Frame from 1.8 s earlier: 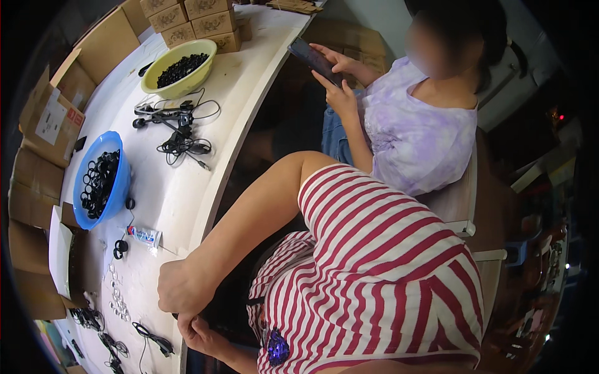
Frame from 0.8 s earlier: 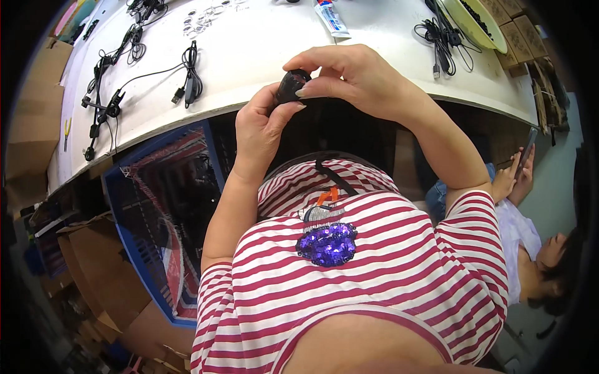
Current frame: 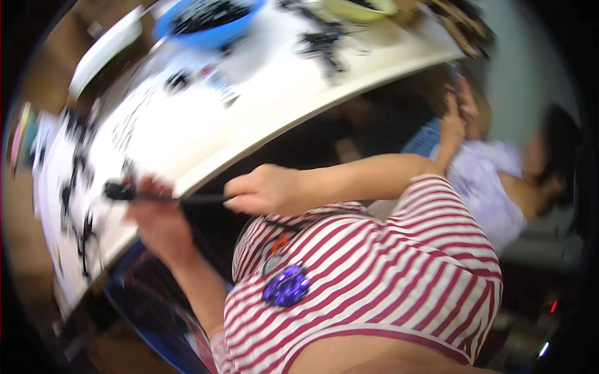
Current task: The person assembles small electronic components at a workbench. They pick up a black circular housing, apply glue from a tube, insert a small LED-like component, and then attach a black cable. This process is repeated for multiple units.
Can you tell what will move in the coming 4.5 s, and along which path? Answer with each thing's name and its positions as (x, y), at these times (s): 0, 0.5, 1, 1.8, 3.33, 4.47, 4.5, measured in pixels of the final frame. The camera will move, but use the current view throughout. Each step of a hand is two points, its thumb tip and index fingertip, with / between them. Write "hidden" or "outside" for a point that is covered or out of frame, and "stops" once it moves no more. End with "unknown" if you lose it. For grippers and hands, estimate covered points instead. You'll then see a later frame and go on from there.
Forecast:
black gooseneck lamp with USB cable: (192, 198) (257, 69) (304, 10) (287, 5) (301, 12) stops
black gooseneck lamp with USB cable: (84, 248) (84, 248) (84, 248) (84, 248) (144, 203) (224, 200) (224, 197)
left hand: (124, 213)/(131, 180) (145, 202)/(152, 177) (151, 210)/(155, 187) (119, 221)/(114, 214) (115, 239)/(93, 238) (236, 203)/(216, 180) (237, 201)/(215, 177)

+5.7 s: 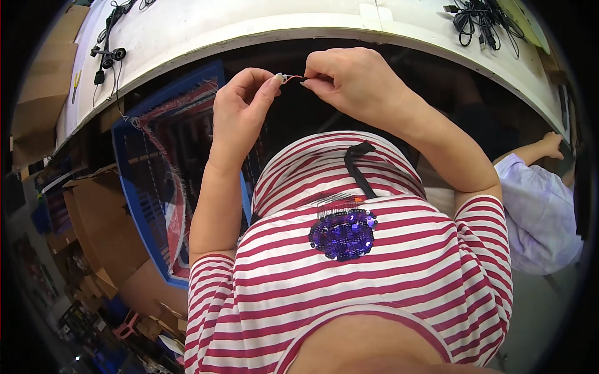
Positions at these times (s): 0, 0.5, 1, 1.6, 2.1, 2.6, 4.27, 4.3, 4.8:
black gooseneck lamp with USB cable: (318, 82) (337, 95) (343, 98) (326, 82) (337, 91) (351, 75) (245, 99) (242, 98) (223, 102)
left hand: (278, 81)/(278, 82) (288, 85)/(284, 87) (294, 88)/(290, 90) (291, 80)/(290, 86) (304, 97)/(304, 100) (303, 83)/(306, 86) (263, 88)/(269, 89) (262, 87)/(267, 89) (254, 103)/(234, 93)
right hand: (311, 82)/(316, 78) (306, 81)/(308, 90) (310, 88)/(314, 94) (319, 81)/(312, 74) (322, 89)/(318, 83) (334, 80)/(328, 70) (318, 82)/(303, 79) (327, 48)/(314, 37) outside

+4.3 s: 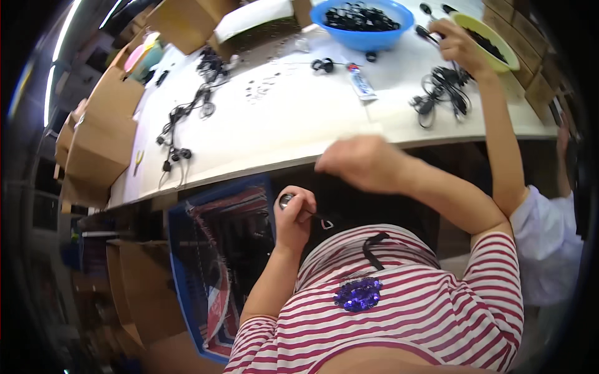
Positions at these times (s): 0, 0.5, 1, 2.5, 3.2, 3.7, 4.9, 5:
black gooseneck lamp with USB cable: (288, 203) (268, 209) (312, 185) (317, 187) (321, 194) stops
white glue tube: (361, 83) (369, 85) (342, 152) (347, 194) (352, 209) (353, 211) (368, 202) (367, 204)
left hand: (302, 197)/(306, 198) (298, 209)/(286, 202) (339, 184)/(335, 175) (343, 185)/(338, 174) (348, 197)/(343, 189) (347, 197)/(345, 190) (343, 209)/(339, 195) (343, 210)/(338, 196)
right hand: (342, 167)/(332, 162) (360, 79)/(369, 76) (342, 157)/(342, 148) (342, 181)/(352, 179) (345, 190)/(355, 194) (345, 192)/(357, 194) (347, 181)/(356, 204) (344, 184)/(352, 206)

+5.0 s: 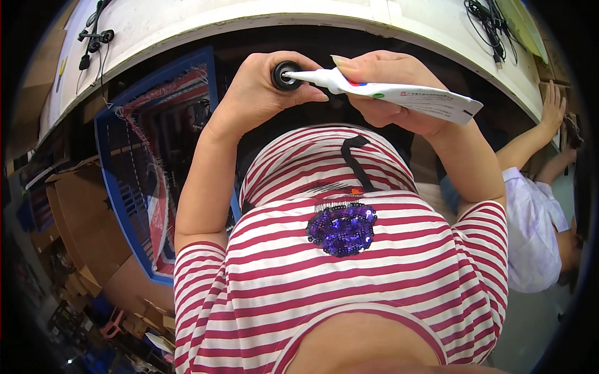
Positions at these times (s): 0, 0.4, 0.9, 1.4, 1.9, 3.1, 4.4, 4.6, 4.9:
black gooseneck lamp with USB cable: (286, 76) (286, 76) (287, 58) (313, 59) (262, 38) (291, 63) (314, 84) stops
white glue tube: (398, 95) (376, 108) (418, 54) outside outside outside hidden hidden hidden
left hand: (322, 98)/(316, 77) (320, 92)/(317, 73) (318, 72)/(313, 42) (324, 79)/(329, 48) (279, 31)/outside (317, 62)/(312, 20) (325, 82)/(335, 66) (328, 82)/(335, 63) (315, 76)/(334, 71)
right hand: (341, 58)/(350, 93) (326, 78)/(325, 96) (367, 28)/(366, 58) outside (314, 112)/(297, 81) (300, 120)/(301, 115) (325, 104)/(320, 100) stops

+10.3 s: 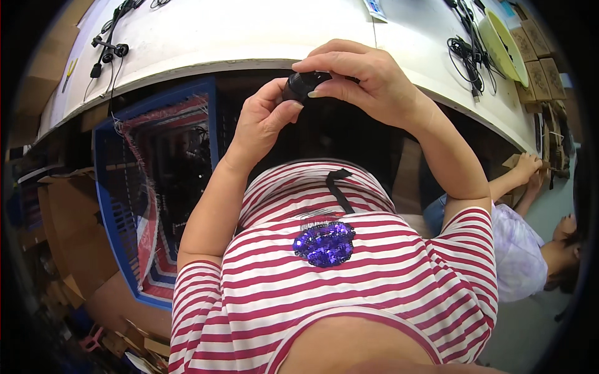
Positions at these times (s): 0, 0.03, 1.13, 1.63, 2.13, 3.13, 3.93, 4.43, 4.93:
black gooseneck lamp with USB cable: (295, 91) (295, 92) (311, 114) (300, 106) (323, 103) (520, 45) (470, 16) (472, 15) (475, 14)
black gooseneck lamp with USB cable: (109, 45) (109, 45) (109, 45) (109, 45) (109, 45) (109, 45) (109, 45) (112, 45) (88, 50)
black plastic ring cap: (307, 79) (308, 80) (324, 106) (306, 100) (348, 92) hidden hidden hidden hidden
left hand: (301, 100)/(302, 92) (303, 102)/(305, 92) (334, 122)/(333, 106) (323, 119)/(318, 103) (318, 117)/(315, 102) (242, 71)/(258, 53) (273, 135)/(269, 136) (128, 39)/(108, 47) (88, 58)/(89, 52)
right hand: (322, 88)/(302, 68) (323, 89)/(302, 69) (346, 120)/(335, 82) (329, 109)/(328, 83) (329, 110)/(338, 90) unknown

